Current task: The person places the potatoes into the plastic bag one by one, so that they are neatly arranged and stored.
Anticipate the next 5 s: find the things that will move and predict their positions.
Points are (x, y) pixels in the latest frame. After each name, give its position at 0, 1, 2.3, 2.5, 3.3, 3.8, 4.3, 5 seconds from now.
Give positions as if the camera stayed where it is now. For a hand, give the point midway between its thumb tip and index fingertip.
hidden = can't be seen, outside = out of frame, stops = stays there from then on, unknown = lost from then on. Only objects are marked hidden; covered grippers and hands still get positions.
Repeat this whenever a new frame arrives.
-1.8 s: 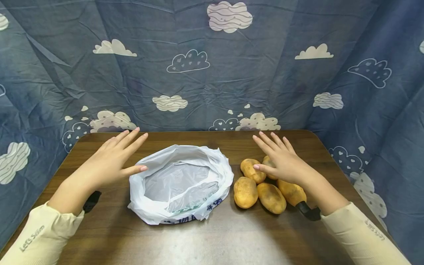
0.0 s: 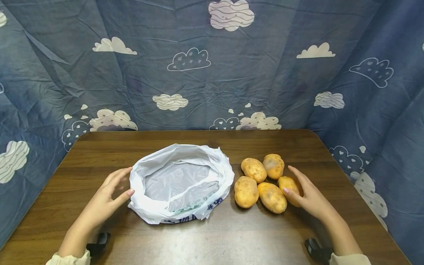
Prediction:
yellow potato: (290, 190) (293, 190) (288, 177) (282, 174) (238, 165) (208, 166) (182, 168) (164, 172)
left hand: (140, 179) (146, 188) stops
right hand: (291, 177) (295, 185) (292, 174) (286, 171) (241, 164) (211, 164) (186, 167) (169, 170)

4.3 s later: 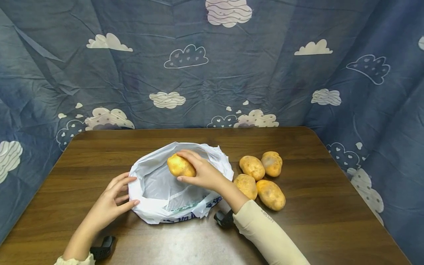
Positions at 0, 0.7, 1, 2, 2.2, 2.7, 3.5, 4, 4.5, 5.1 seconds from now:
yellow potato: (181, 167) (162, 171) (158, 172) (155, 173) stops
right hand: (184, 166) (168, 169) (164, 170) (166, 172) (165, 173) (168, 170) (176, 163) (196, 160) (218, 159) (243, 161)

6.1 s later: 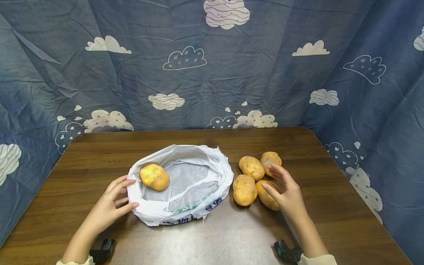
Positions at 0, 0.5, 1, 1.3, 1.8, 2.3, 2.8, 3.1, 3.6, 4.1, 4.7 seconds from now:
yellow potato: (269, 195) (269, 195) (269, 195) (270, 195) (271, 194) (273, 190) (266, 184) (255, 179) (238, 172) (216, 169) (197, 167)
right hand: (272, 175) (278, 183) (277, 188) (276, 189) (277, 188) (279, 186) (273, 180) (263, 176) (245, 170) (222, 167) (203, 165)

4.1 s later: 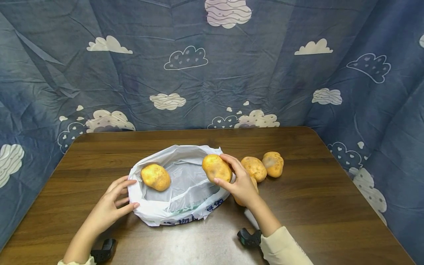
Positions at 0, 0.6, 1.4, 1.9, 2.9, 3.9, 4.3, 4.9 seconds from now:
yellow potato: (217, 169) (198, 168) (183, 170) (180, 171) stops
right hand: (224, 167) (204, 165) (188, 165) (185, 166) (186, 166) (191, 165) (200, 165) (214, 168)

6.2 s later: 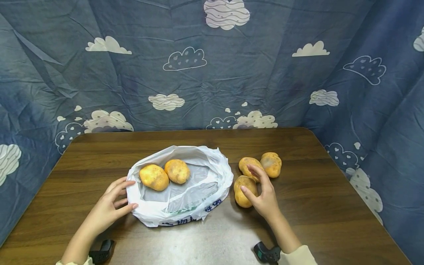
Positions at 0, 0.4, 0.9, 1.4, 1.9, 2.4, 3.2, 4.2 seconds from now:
yellow potato: (245, 191) (245, 191) (245, 191) (245, 192) (244, 189) (243, 183) (219, 170) (201, 164)
right hand: (251, 176) (256, 183) (256, 190) (253, 191) (253, 190) (252, 185) (229, 171) (208, 164)

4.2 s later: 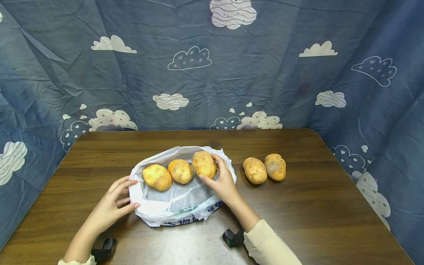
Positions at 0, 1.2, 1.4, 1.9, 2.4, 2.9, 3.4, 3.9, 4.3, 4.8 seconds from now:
right hand: (212, 165) (211, 163) (211, 164) (212, 164) (214, 163) (217, 161) (226, 161) (240, 160) (255, 158) (275, 159)

